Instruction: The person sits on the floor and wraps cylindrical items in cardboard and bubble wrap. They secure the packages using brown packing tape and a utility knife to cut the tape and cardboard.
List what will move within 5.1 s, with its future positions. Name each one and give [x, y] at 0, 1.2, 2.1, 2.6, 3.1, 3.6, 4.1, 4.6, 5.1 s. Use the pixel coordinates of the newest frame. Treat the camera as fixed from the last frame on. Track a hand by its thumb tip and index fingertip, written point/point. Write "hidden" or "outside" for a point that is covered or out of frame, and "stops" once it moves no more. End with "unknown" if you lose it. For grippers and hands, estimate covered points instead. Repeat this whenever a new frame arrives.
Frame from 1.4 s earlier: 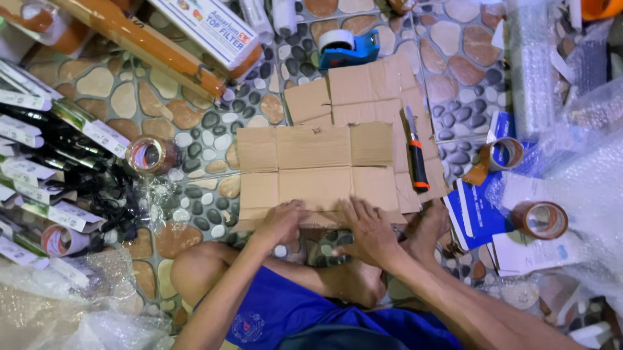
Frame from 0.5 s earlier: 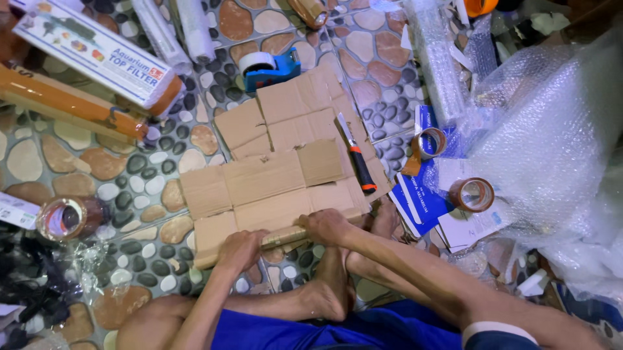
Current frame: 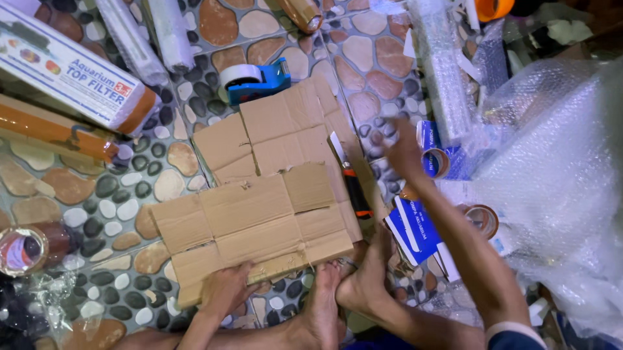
creased brown cardboard wrapping sheet: [253, 231] [243, 235] [241, 232] [240, 232] [242, 233] [255, 296] outside [206, 332] [141, 267]
long bubble-wrapped white product box: [441, 68] [257, 244] [247, 239] [245, 228] [274, 253] [320, 293] outside [238, 303] [124, 224]
left hand: [264, 290]/[253, 271] [255, 287]/[244, 282] [255, 273]/[254, 258] [264, 275]/[253, 248] [251, 248]/[239, 231] [200, 298]/[194, 285] [195, 348]/[204, 329] [193, 329]/[169, 310] [186, 323]/[174, 288]
right hand: [377, 139]/[386, 124] [293, 257]/[285, 237] [251, 232]/[253, 206] [267, 202]/[259, 175] [252, 271]/[249, 221] [192, 328]/[190, 304] outside outside outside/[263, 337]

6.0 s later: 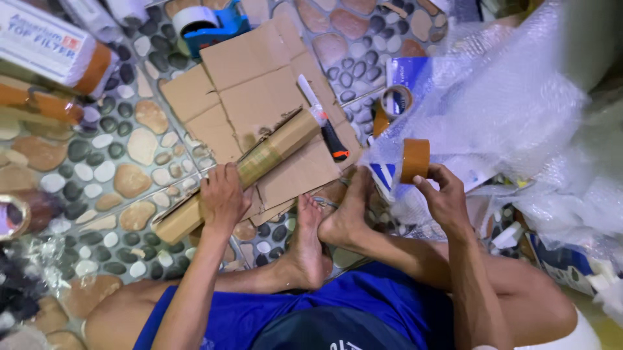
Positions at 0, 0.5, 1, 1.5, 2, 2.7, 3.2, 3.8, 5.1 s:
brown packing tape roll: [414, 161] [433, 141] [434, 129] [291, 170] [266, 199] stops
left hand: [252, 194]/[233, 173] [254, 189]/[232, 171] [254, 191]/[234, 175] [252, 191]/[232, 170] [240, 184]/[230, 171] [238, 179]/[232, 172] [235, 177]/[231, 172] [237, 178]/[231, 170] [236, 191]/[228, 169]
right hand: [415, 183]/[417, 174] [415, 158]/[420, 152] [421, 124]/[428, 127] [288, 187]/[288, 179] [267, 226]/[268, 213] [260, 208]/[248, 187] [264, 216]/[253, 196] [274, 220]/[263, 210] [270, 208]/[270, 204]

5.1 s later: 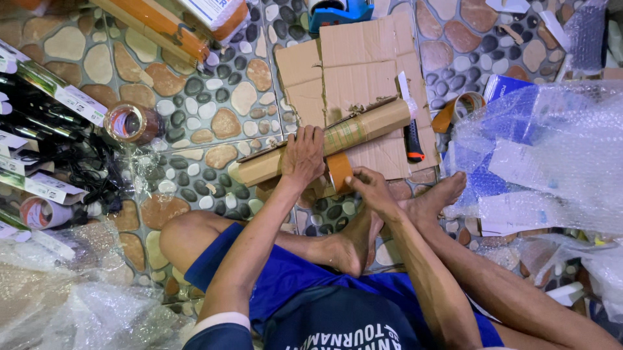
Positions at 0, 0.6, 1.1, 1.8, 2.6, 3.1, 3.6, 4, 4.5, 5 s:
left hand: [315, 160]/[318, 138] [321, 152]/[319, 138] [324, 152]/[320, 138] [321, 168]/[320, 137] [320, 166]/[320, 137] [319, 163]/[320, 137] [323, 153]/[322, 137] [325, 148]/[321, 133] [322, 159]/[321, 139] [321, 153]/[320, 138]
right hand: [345, 183]/[345, 180] [348, 178]/[346, 177] [341, 190]/[341, 176] [350, 180]/[351, 169] [352, 187]/[350, 180] [352, 176]/[352, 179] [343, 190]/[343, 181] [341, 193]/[343, 179] [345, 167]/[344, 179] [350, 176]/[346, 171]

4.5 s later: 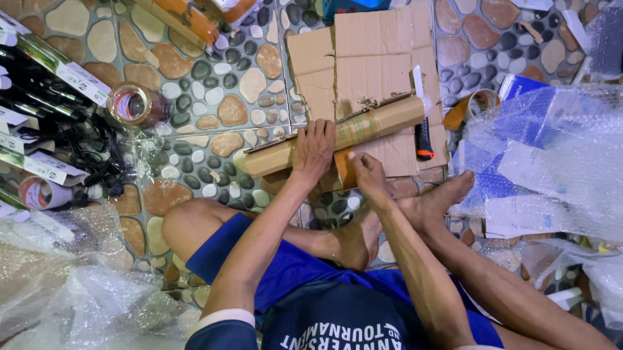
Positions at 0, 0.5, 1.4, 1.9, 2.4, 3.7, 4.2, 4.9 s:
left hand: [330, 150]/[330, 130] [329, 144]/[329, 129] [329, 143]/[330, 129] [330, 142]/[330, 129] [333, 143]/[330, 126] [334, 139]/[334, 130] stops
right hand: [353, 159]/[350, 172] [357, 169]/[353, 164] [360, 167]/[355, 170] [359, 163]/[353, 165] [353, 179]/[359, 166] [355, 177]/[356, 169] [346, 181]/[343, 165] [345, 181]/[342, 163]

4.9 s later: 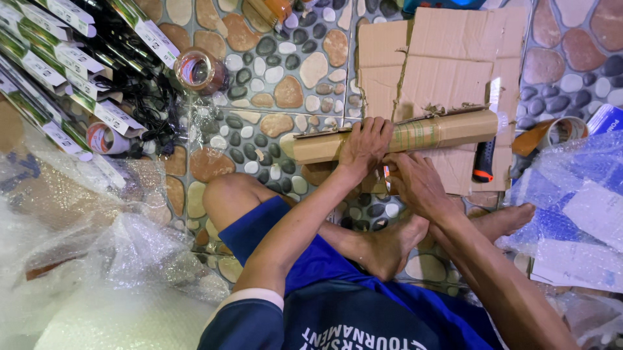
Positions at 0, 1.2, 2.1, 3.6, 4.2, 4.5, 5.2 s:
creased brown cardboard wrapping sheet: [394, 136] [389, 136] [389, 138] [383, 137] [380, 139] [382, 138] [385, 148]
brown packing tape roll: [393, 174] [397, 172] [398, 174] [396, 172] [391, 173] [393, 174] [403, 186]
left hand: [388, 140]/[388, 129] [383, 142]/[387, 130] [382, 145]/[386, 130] [384, 139]/[385, 128] [383, 138]/[382, 128] [384, 140]/[384, 130] [381, 150]/[383, 144]
right hand: [388, 187]/[388, 168] [402, 183]/[405, 163] [401, 183]/[407, 165] [403, 192]/[408, 175] [405, 197]/[410, 194] [400, 208]/[401, 201] [392, 124]/[390, 110]

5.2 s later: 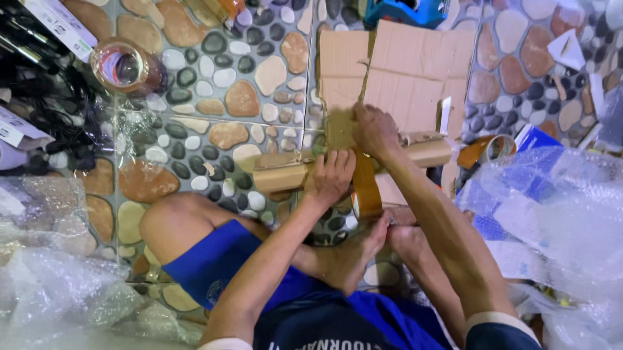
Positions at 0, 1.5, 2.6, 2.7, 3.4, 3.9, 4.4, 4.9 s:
creased brown cardboard wrapping sheet: [352, 164] [365, 257] [313, 166] [312, 165] [418, 304] [97, 286] [149, 285] outside
long bubble-wrapped white product box: hidden [487, 182] hidden hidden [474, 257] [414, 290] [360, 319] [311, 345]
brown packing tape roll: [365, 199] hidden [403, 198] [393, 194] [524, 315] [319, 271] [303, 275] [396, 343]
left hand: [348, 167]/[350, 159] [331, 251]/[367, 219] [308, 166]/[309, 142] [312, 167]/[310, 143] [426, 346]/[483, 225] outside [87, 293]/[38, 289] outside/[333, 323]
right hand: [356, 135]/[354, 121] [365, 269]/[367, 258] [407, 215]/[402, 203] [379, 196]/[398, 191] [511, 333]/[506, 322] [302, 288]/[314, 274] [285, 283]/[310, 281] outside/[360, 305]

